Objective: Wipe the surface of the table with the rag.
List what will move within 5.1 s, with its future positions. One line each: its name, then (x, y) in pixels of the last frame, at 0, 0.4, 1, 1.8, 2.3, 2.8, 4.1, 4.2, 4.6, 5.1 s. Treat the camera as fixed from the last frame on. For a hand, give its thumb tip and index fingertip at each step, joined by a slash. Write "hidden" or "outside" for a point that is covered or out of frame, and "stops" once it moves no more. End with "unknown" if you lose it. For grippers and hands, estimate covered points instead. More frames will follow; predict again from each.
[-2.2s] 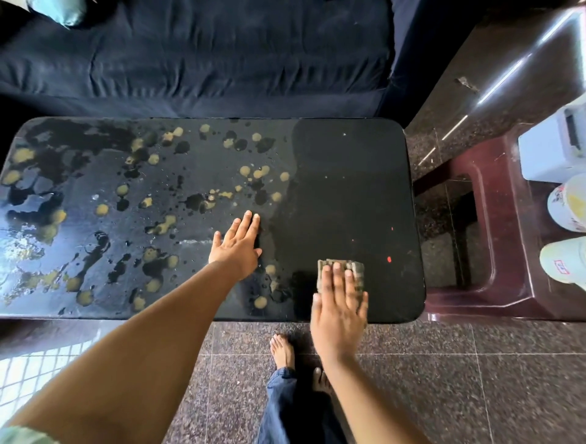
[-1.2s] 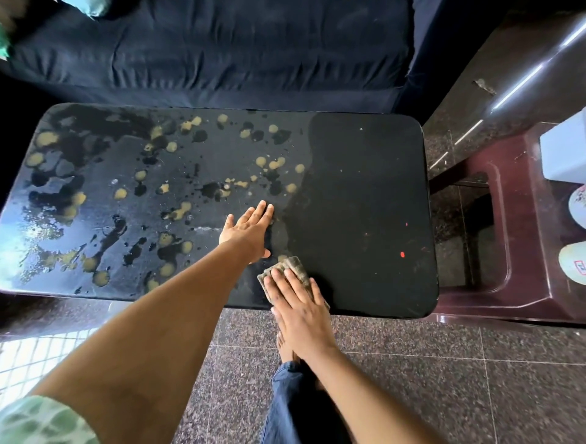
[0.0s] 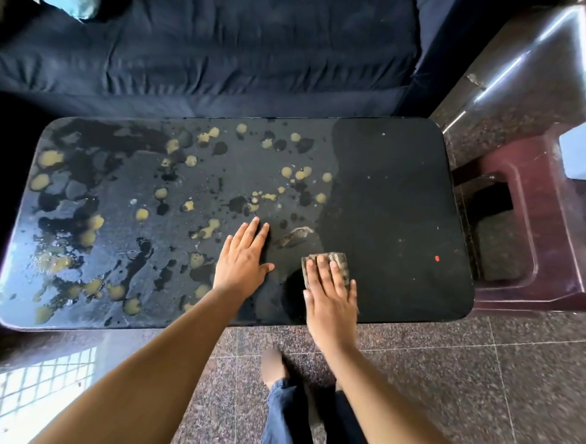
folded grey-brown checked rag: (325, 272) (323, 266) (292, 239) (298, 216) (314, 209) (329, 182) (328, 149) (337, 136) (335, 132) (315, 126)
left hand: (272, 259)/(263, 217) (272, 259)/(260, 218) (272, 258)/(254, 212) (274, 262)/(248, 196) (276, 264)/(254, 189) (267, 181)/(253, 159) (269, 173)/(252, 147) stops
right hand: (309, 292)/(312, 263) (309, 285)/(310, 256) (284, 264)/(280, 237) (291, 240)/(285, 214) (315, 231)/(302, 207) (324, 202)/(317, 177) (325, 167)/(317, 144) (324, 146)/(326, 122) (323, 140)/(324, 117) (301, 135)/(307, 110)

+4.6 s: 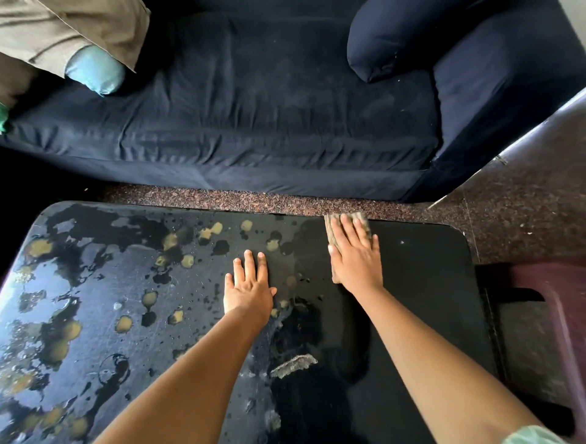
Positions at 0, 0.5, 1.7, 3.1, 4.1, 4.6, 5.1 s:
folded grey-brown checked rag: (348, 237) (327, 229) (294, 258) (284, 300) (269, 370) (285, 380) (285, 388)
left hand: (271, 283)/(256, 249) (270, 283)/(256, 248) (255, 292)/(245, 247) (235, 286)/(244, 249) (235, 291)/(236, 252) (227, 392)/(211, 344) (231, 392)/(197, 331)
right hand: (335, 246)/(337, 219) (311, 238)/(319, 211) (292, 281)/(282, 254) (263, 322)/(269, 291) (274, 406)/(255, 374) (277, 414)/(270, 376) (261, 419)/(266, 379)

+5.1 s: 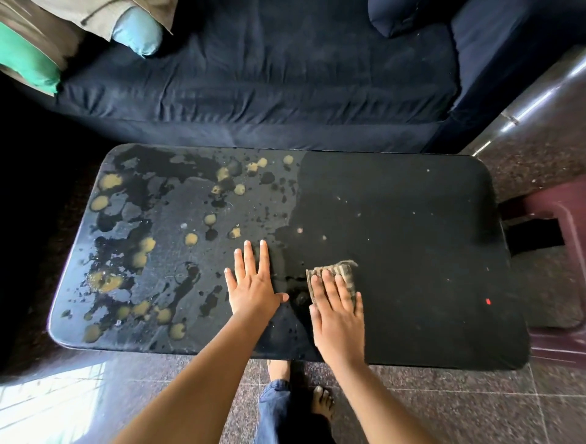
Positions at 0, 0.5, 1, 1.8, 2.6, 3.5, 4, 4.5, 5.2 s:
folded grey-brown checked rag: (332, 284) (314, 298) (319, 315) (286, 337) (303, 346) (311, 207) (292, 169) (290, 169) (289, 175)
left hand: (286, 289)/(258, 237) (287, 293)/(238, 236) (287, 293)/(240, 238) (283, 294)/(235, 238) (283, 294)/(237, 237) (247, 216)/(236, 206) (229, 202)/(204, 170) (230, 218)/(191, 178) (230, 221)/(195, 179)
right hand: (315, 307)/(315, 279) (302, 329)/(297, 298) (319, 348)/(305, 317) (298, 375)/(269, 350) (321, 369)/(286, 362) (306, 211)/(307, 188) (279, 175)/(286, 158) (275, 168)/(292, 149) (281, 183)/(282, 162)

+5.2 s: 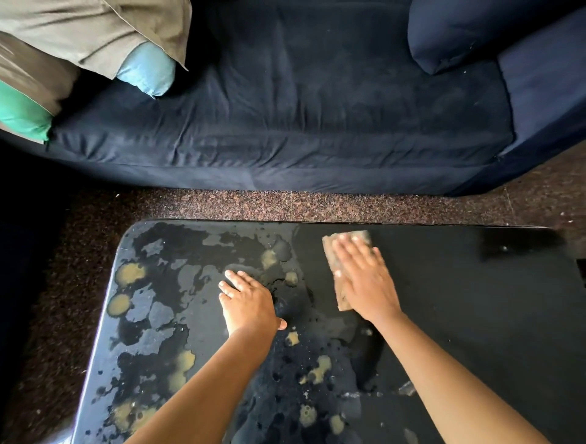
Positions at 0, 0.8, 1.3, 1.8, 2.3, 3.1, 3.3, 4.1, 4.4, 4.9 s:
folded grey-brown checked rag: (349, 259) (328, 236) (347, 245) (313, 283) (319, 323) (307, 352) (335, 337) (329, 352) (308, 379) (334, 388)
left hand: (284, 322)/(237, 269) (282, 324)/(235, 269) (283, 322)/(235, 268) (284, 323)/(236, 269) (285, 324)/(236, 269) (271, 334)/(238, 267) (272, 336)/(238, 268) (270, 337)/(238, 267) (269, 335)/(237, 277) (260, 402)/(211, 362)
right hand: (341, 270)/(338, 241) (314, 239)/(321, 210) (334, 252)/(342, 223) (305, 305)/(302, 271) (322, 352)/(303, 317) (310, 385)/(293, 345) (327, 355)/(324, 317) (329, 375)/(317, 336) (313, 412)/(292, 375) (337, 418)/(320, 376)

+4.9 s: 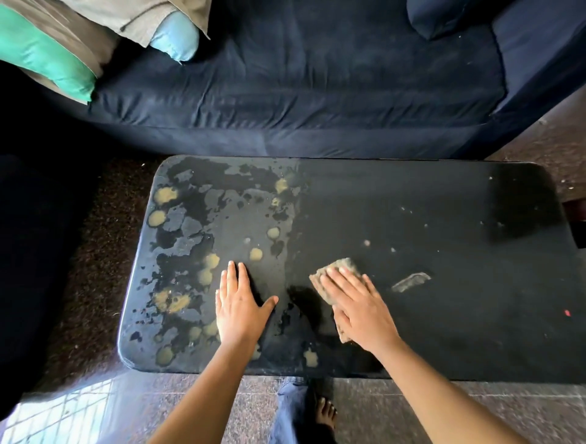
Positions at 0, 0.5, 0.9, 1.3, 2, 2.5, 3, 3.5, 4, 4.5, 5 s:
folded grey-brown checked rag: (336, 286) (342, 289) (336, 303) (347, 326) (362, 337) (340, 329) (307, 289) (281, 220) (308, 181) (287, 169) (281, 175)
left hand: (273, 292)/(233, 259) (273, 292)/(238, 256) (274, 293)/(238, 256) (273, 293)/(238, 256) (274, 294)/(237, 256) (275, 294)/(239, 256) (262, 277)/(241, 268) (254, 236)/(247, 195) (253, 236)/(244, 196) (250, 236)/(235, 193) (251, 235)/(235, 193)
right hand: (339, 309)/(325, 277) (332, 305)/(329, 274) (332, 326)/(322, 290) (345, 354)/(337, 318) (348, 357)/(351, 322) (323, 346)/(331, 313) (298, 304)/(295, 275) (276, 232)/(270, 210) (293, 185)/(302, 164) (271, 176)/(276, 149) (267, 184)/(270, 160)

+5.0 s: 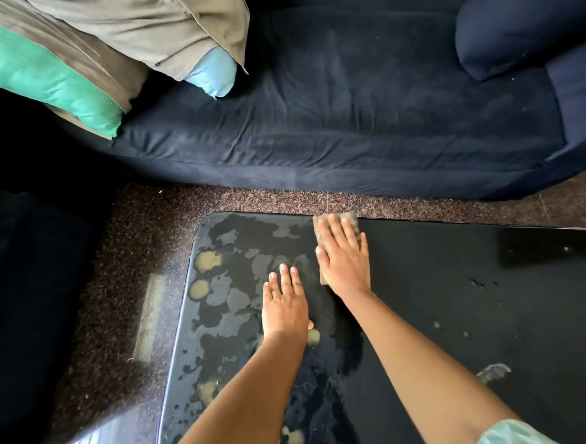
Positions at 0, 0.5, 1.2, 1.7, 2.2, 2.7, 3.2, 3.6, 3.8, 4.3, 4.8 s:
folded grey-brown checked rag: (336, 240) (321, 249) (350, 251) (334, 280) (318, 310) (327, 336) (323, 343) (315, 346) (335, 340) (327, 361) (311, 379)
left hand: (305, 312)/(288, 263) (308, 311)/(289, 261) (305, 307)/(291, 262) (275, 299)/(288, 262) (275, 298)/(288, 262) (281, 301)/(286, 264) (285, 308)/(288, 265) (283, 316)/(284, 276) (264, 369)/(255, 324) (265, 382)/(217, 335) (265, 383)/(222, 331)
right hand: (321, 250)/(324, 222) (317, 268)/(306, 242) (336, 257)/(340, 231) (315, 292)/(315, 264) (310, 335)/(303, 303) (327, 366)/(311, 335) (325, 374)/(306, 346) (311, 378)/(298, 346) (327, 361)/(320, 327) (308, 381)/(306, 343) (307, 412)/(291, 377)

